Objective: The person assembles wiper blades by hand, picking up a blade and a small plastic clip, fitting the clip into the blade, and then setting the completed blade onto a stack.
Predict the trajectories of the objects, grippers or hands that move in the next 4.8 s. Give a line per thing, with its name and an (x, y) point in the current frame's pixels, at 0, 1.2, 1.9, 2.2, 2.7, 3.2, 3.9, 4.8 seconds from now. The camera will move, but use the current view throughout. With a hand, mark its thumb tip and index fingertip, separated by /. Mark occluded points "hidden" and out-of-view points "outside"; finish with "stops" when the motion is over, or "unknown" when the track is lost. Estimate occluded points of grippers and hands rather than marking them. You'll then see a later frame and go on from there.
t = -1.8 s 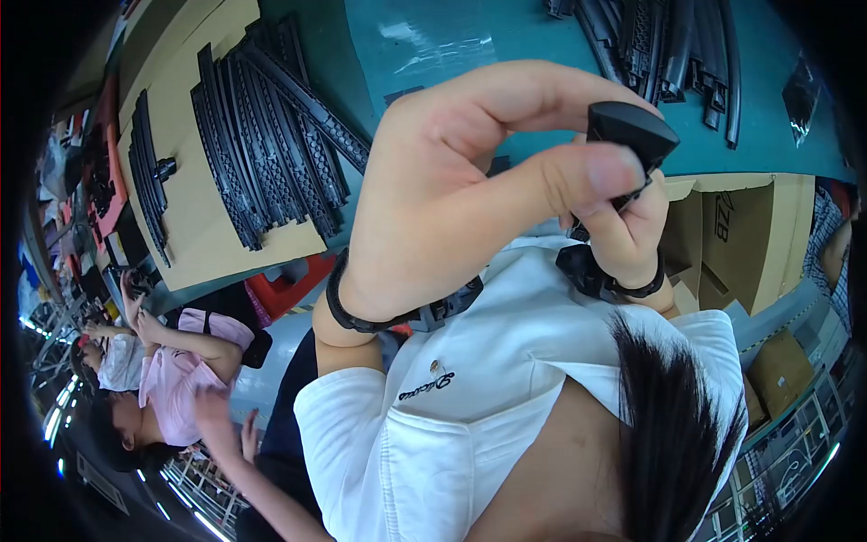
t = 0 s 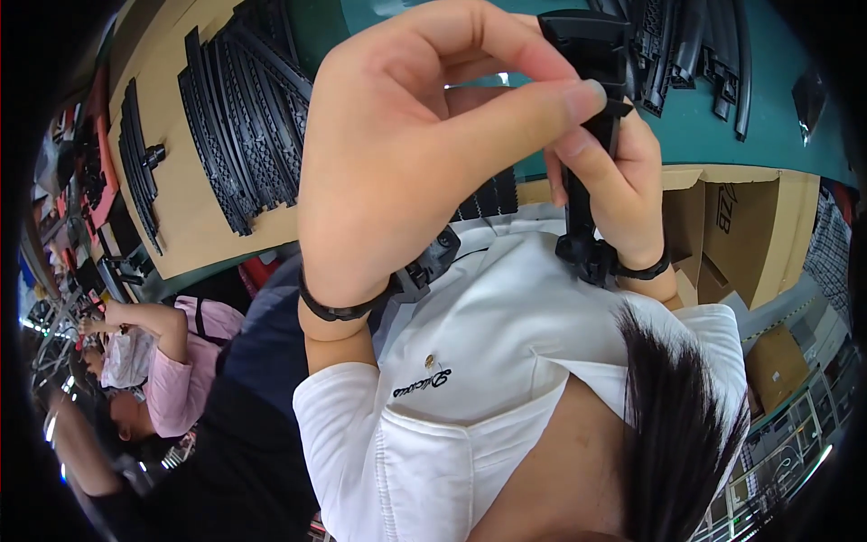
long black plastic wiper blade: (591, 122) (612, 130) (610, 118) (630, 124) (634, 141) (659, 152) (579, 66) (220, 86)
left hand: (535, 93)/(535, 83) (538, 105)/(544, 83) (561, 68)/(578, 44) (582, 110)/(593, 52) (602, 137)/(601, 57) (605, 155)/(625, 76) (502, 64)/(492, 20) (239, 110)/(212, 96)
right hand: (543, 133)/(532, 98) (564, 132)/(565, 105) (560, 130)/(550, 79) (568, 135)/(567, 78) (553, 156)/(577, 77) (549, 172)/(592, 85) (520, 117)/(514, 72) outside

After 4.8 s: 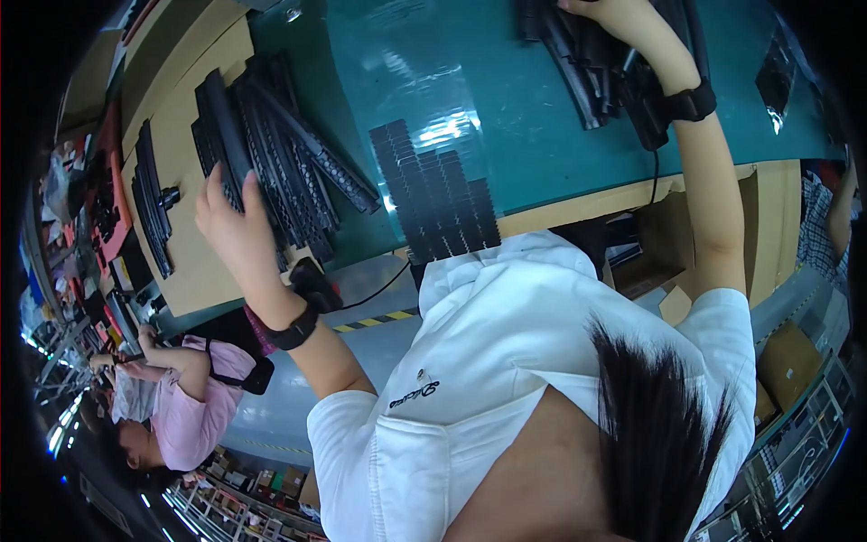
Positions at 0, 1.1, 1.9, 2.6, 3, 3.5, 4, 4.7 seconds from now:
long black plastic wiper blade: (233, 149) (251, 162) stops
long black plastic wiper blade: hidden (578, 64) (522, 80) (525, 153) (546, 147) (551, 142) (552, 151) (527, 147)
small black adhesive strip: hidden (427, 157) (411, 149) hidden hidden (452, 79) (345, 140) (402, 155)
left hand: (249, 171)/(224, 157) (419, 161)/(423, 149) (407, 152)/(407, 146) (470, 105)/(479, 104) (487, 78)/(499, 89) (400, 89)/(412, 72) (331, 153)/(327, 128) (384, 169)/(374, 153)
right hand: outside (573, 46)/(589, 38) (489, 41)/(516, 27) (485, 195)/(498, 148) (491, 195)/(505, 151) (510, 199)/(501, 162) (529, 179)/(521, 154) (503, 189)/(493, 167)

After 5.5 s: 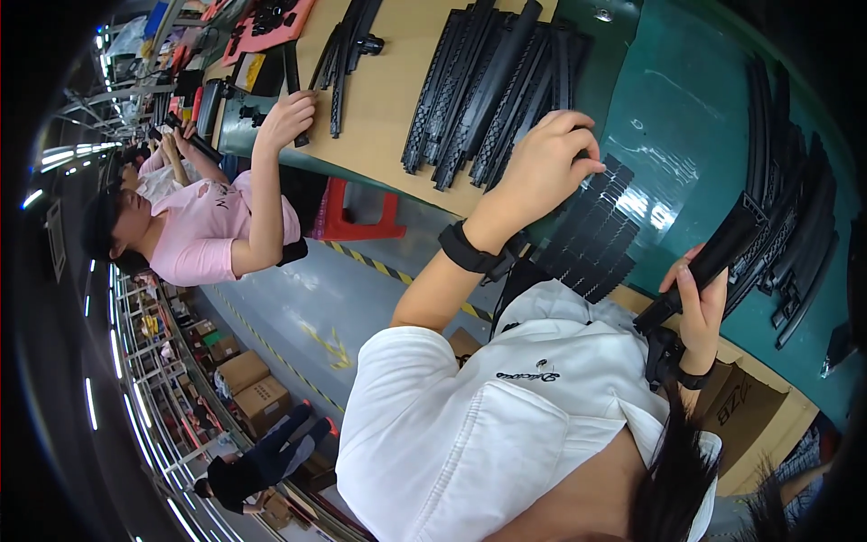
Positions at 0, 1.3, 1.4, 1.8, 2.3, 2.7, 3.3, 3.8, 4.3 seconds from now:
long black plastic wiper blade: (494, 81) (494, 81) (494, 81) (499, 81) (512, 88) stops
left hand: (596, 170)/(597, 146) (455, 102)/(458, 57) (465, 103)/(467, 56) (495, 101)/(488, 47) (503, 99)/(516, 47) (489, 90)/(498, 40) (452, 73)/(458, 28) (492, 99)/(490, 46) (560, 94)/(549, 61)

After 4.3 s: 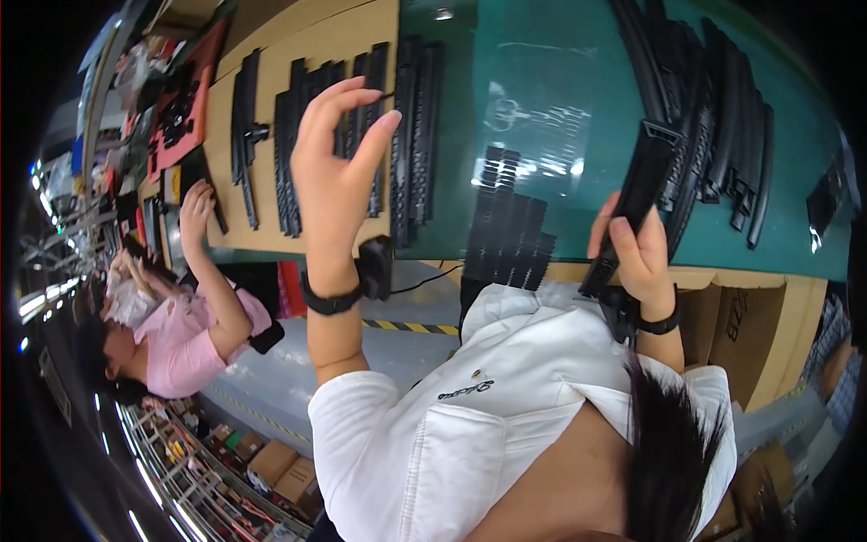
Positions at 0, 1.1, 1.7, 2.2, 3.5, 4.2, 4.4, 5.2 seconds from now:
long black plastic wiper blade: (635, 201) (645, 196) (638, 209) (641, 207) (655, 189) (373, 127) (385, 122) (341, 129)
small black adhesive strip: (386, 95) (661, 158) (664, 158) (666, 160) hidden hidden hidden hidden
left hand: (395, 123)/(375, 97) (630, 143)/(619, 154) (626, 145)/(616, 159) (630, 150)/(621, 162) (598, 208)/(597, 170) (370, 169)/(364, 144) (405, 163)/(385, 133) (416, 168)/(374, 130)

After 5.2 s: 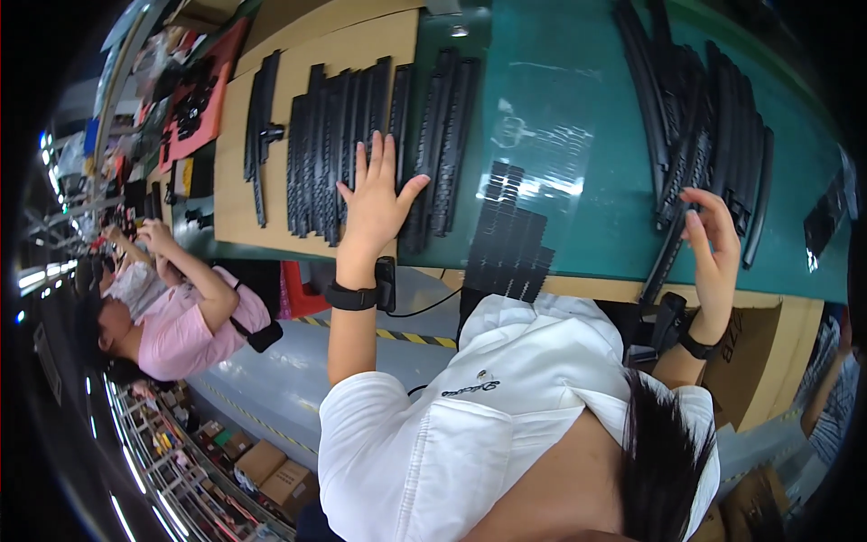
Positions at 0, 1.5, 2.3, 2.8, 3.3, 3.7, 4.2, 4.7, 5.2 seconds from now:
long black plastic wiper blade: (421, 163) (421, 163) (435, 138) (374, 113) (368, 147) hidden hidden hidden hidden
pair of black wiper blades: (451, 142) (451, 142) (451, 142) (451, 142) (442, 132) (390, 139) (383, 128) (391, 136) (387, 123)
left hand: (425, 178)/(388, 139) (336, 157)/(302, 136) (435, 135)/(415, 107) (415, 133)/(391, 99) (444, 150)/(432, 116) (383, 158)/(374, 133) (370, 147)/(366, 121) (346, 133)/(344, 113) (408, 158)/(401, 123)
right hand: (687, 216)/(686, 196) (672, 211)/(668, 194) (660, 225)/(653, 207) (690, 215)/(689, 198) (685, 220)/(681, 201) (682, 217)/(681, 200) (688, 220)/(685, 203) (686, 223)/(684, 204) (678, 210)/(676, 192)

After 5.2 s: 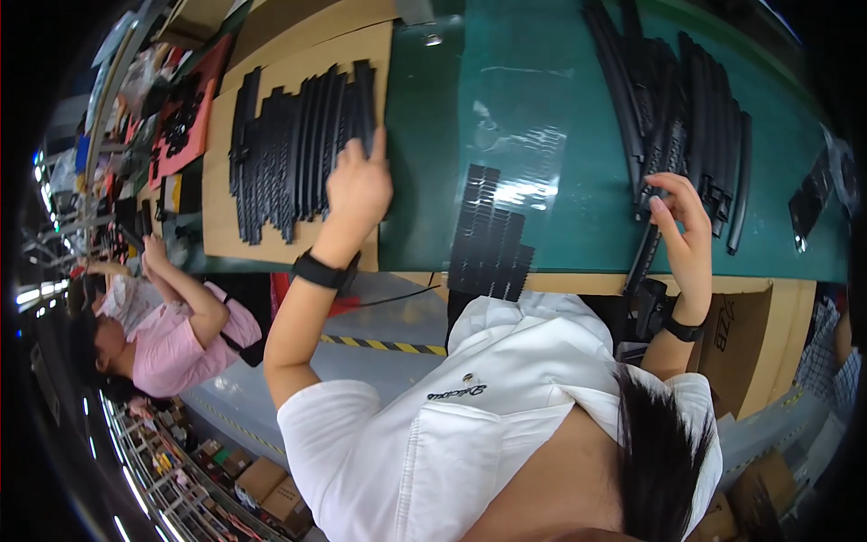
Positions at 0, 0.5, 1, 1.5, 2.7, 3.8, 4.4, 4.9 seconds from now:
long black plastic wiper blade: (652, 228) (654, 217) (687, 207) hidden hidden hidden hidden hidden
bunch of black wiper blades: hidden hidden hidden (685, 144) (648, 157) (693, 212) (640, 223) (623, 212)
left hand: (386, 167)/(378, 132) (374, 193)/(355, 153) (385, 200)/(356, 158) (431, 213)/(410, 168) (476, 204)/(463, 161) (489, 179)/(491, 167) (489, 173)/(490, 164) (495, 173)/(499, 167)
right hand: (655, 200)/(652, 182) (682, 185)/(691, 177) (685, 196)/(698, 197) (676, 127)/(682, 114) (653, 106)/(679, 97) (727, 156)/(705, 136) (656, 181)/(640, 162) (634, 174)/(610, 168)

